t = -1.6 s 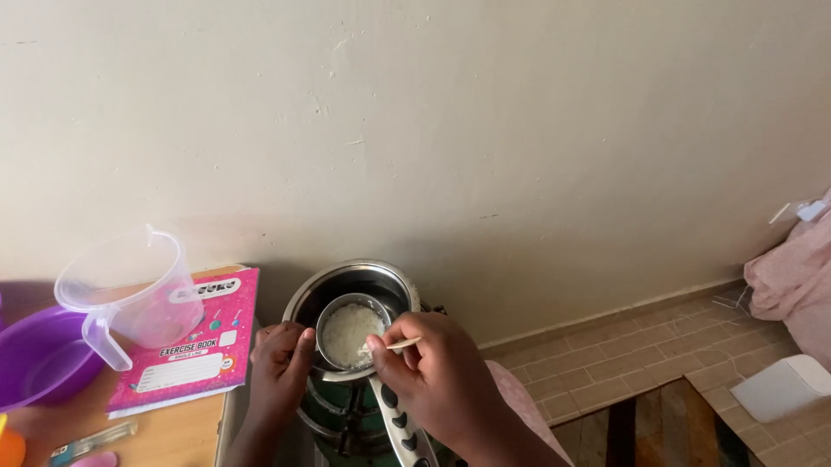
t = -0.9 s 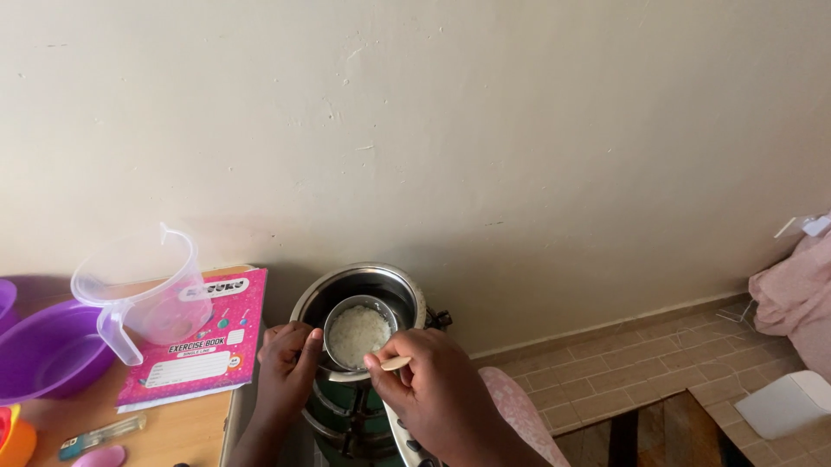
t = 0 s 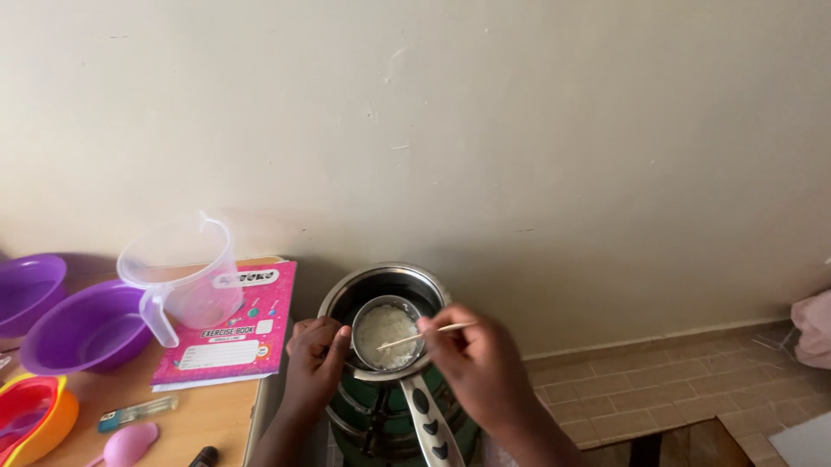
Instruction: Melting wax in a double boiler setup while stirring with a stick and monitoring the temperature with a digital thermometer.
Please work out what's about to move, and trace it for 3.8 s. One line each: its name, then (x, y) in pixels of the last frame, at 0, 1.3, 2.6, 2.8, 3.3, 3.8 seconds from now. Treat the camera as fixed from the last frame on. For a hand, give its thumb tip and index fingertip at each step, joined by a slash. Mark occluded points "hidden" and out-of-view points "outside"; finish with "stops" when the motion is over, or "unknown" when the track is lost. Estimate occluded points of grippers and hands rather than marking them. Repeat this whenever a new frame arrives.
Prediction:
flat wooden stirring stick: (423, 336) (424, 335) (403, 331) (408, 344) (414, 334) (399, 325)
right hand: (419, 326)/(430, 354) (418, 320)/(436, 348) (394, 334)/(394, 338) (398, 343)/(407, 357) (403, 333)/(411, 353) (388, 328)/(391, 331)

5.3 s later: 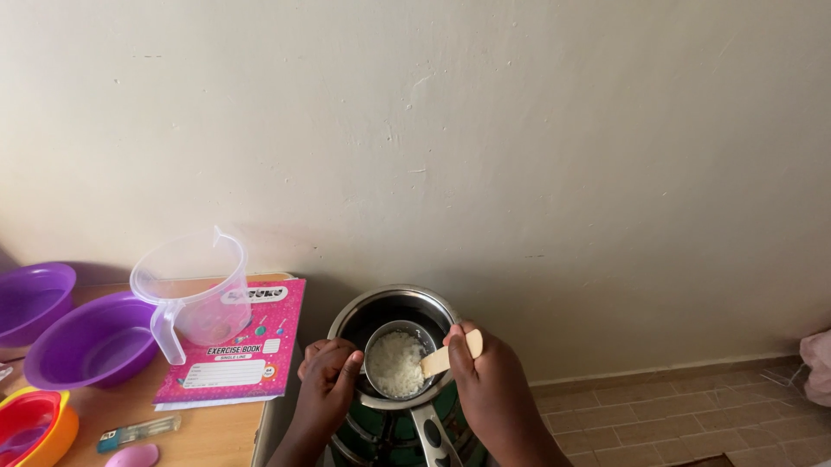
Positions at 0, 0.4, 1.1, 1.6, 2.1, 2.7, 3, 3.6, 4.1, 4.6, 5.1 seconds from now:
flat wooden stirring stick: (451, 354) (452, 362) (449, 372) (440, 374) (439, 368) (434, 360) (447, 350) (410, 375) (409, 362) (430, 337) (446, 339)
right hand: (457, 332)/(445, 355) (452, 337)/(459, 376) (445, 346)/(444, 378) (429, 358)/(429, 376) (439, 352)/(434, 368) (444, 357)/(440, 321) (461, 358)/(443, 343) (401, 404)/(414, 395) (396, 371)/(405, 357) (422, 331)/(414, 335) (449, 323)/(439, 333)

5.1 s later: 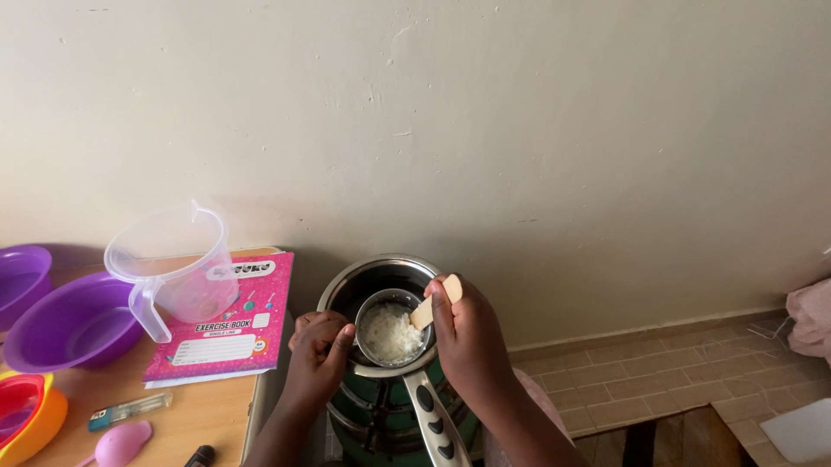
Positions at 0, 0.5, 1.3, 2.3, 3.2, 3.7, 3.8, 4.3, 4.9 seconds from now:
flat wooden stirring stick: (435, 304) (446, 318) (448, 334) (426, 362) (438, 322) (418, 305) (425, 302) (443, 321) (440, 319)
right hand: (438, 287)/(429, 298) (452, 299)/(441, 317) (461, 323)/(451, 330) (418, 373)/(401, 366) (443, 327)/(442, 323) (414, 314)/(401, 283) (419, 306)/(411, 277) (453, 304)/(442, 312) (445, 308)/(440, 312)

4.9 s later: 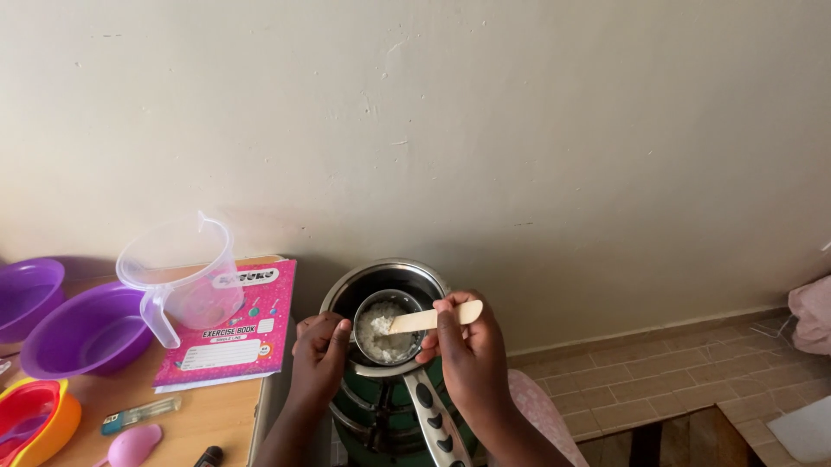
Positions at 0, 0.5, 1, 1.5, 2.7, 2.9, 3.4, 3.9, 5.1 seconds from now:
flat wooden stirring stick: (435, 318) (439, 317) (432, 322) (436, 321) (439, 339) (437, 330) (437, 349) (438, 350) (420, 346)
left hand: (346, 323)/(348, 347) (343, 323)/(351, 339) (342, 324)/(351, 346) (342, 323)/(350, 345) (341, 323)/(341, 353) (343, 323)/(341, 353) (344, 322)/(348, 347) (346, 324)/(321, 357) (349, 329)/(346, 352)
right hand: (440, 307)/(436, 311) (445, 320)/(444, 311) (441, 327)/(420, 325) (441, 324)/(433, 328) (446, 338)/(448, 344) (434, 332)/(430, 337) (439, 340)/(437, 354) (439, 341)/(436, 354) (428, 362)/(424, 347)

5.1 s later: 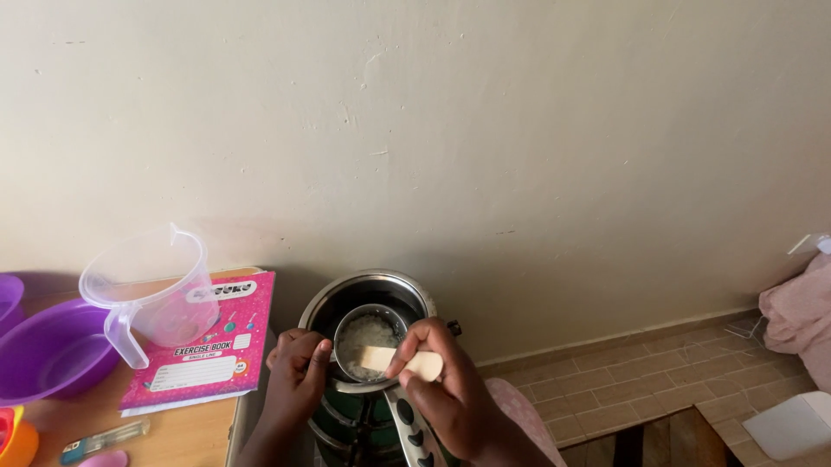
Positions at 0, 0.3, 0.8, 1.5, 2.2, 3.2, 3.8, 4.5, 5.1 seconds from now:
flat wooden stirring stick: (400, 362) (392, 335) (408, 324) (427, 343) (421, 339) (404, 340) (395, 346) (387, 354) (390, 331)
right hand: (408, 379)/(404, 363) (381, 351)/(377, 344) (405, 316)/(397, 327) (436, 313)/(429, 337) (439, 314)/(425, 320) (424, 333)/(393, 334) (402, 358)/(380, 351) (388, 355)/(366, 356) (389, 330)/(379, 335)

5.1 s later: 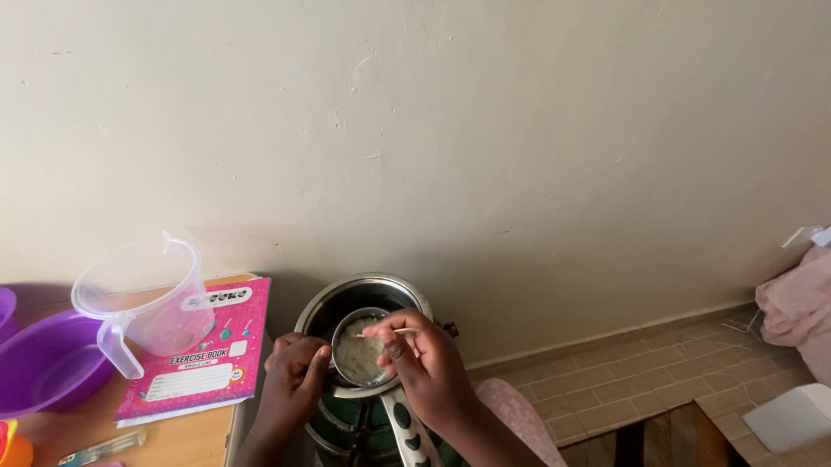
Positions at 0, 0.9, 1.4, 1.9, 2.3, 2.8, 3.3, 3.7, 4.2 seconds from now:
flat wooden stirring stick: (386, 333) (382, 335) (390, 321) (387, 343) (384, 333) (409, 319) (421, 334) (418, 339) (418, 327)
right hand: (385, 333)/(375, 338) (377, 336)/(372, 342) (389, 317)/(383, 323) (382, 342)/(378, 350) (382, 341)/(367, 331) (409, 305)/(396, 311) (434, 309)/(417, 331) (423, 304)/(422, 329) (419, 304)/(422, 326)

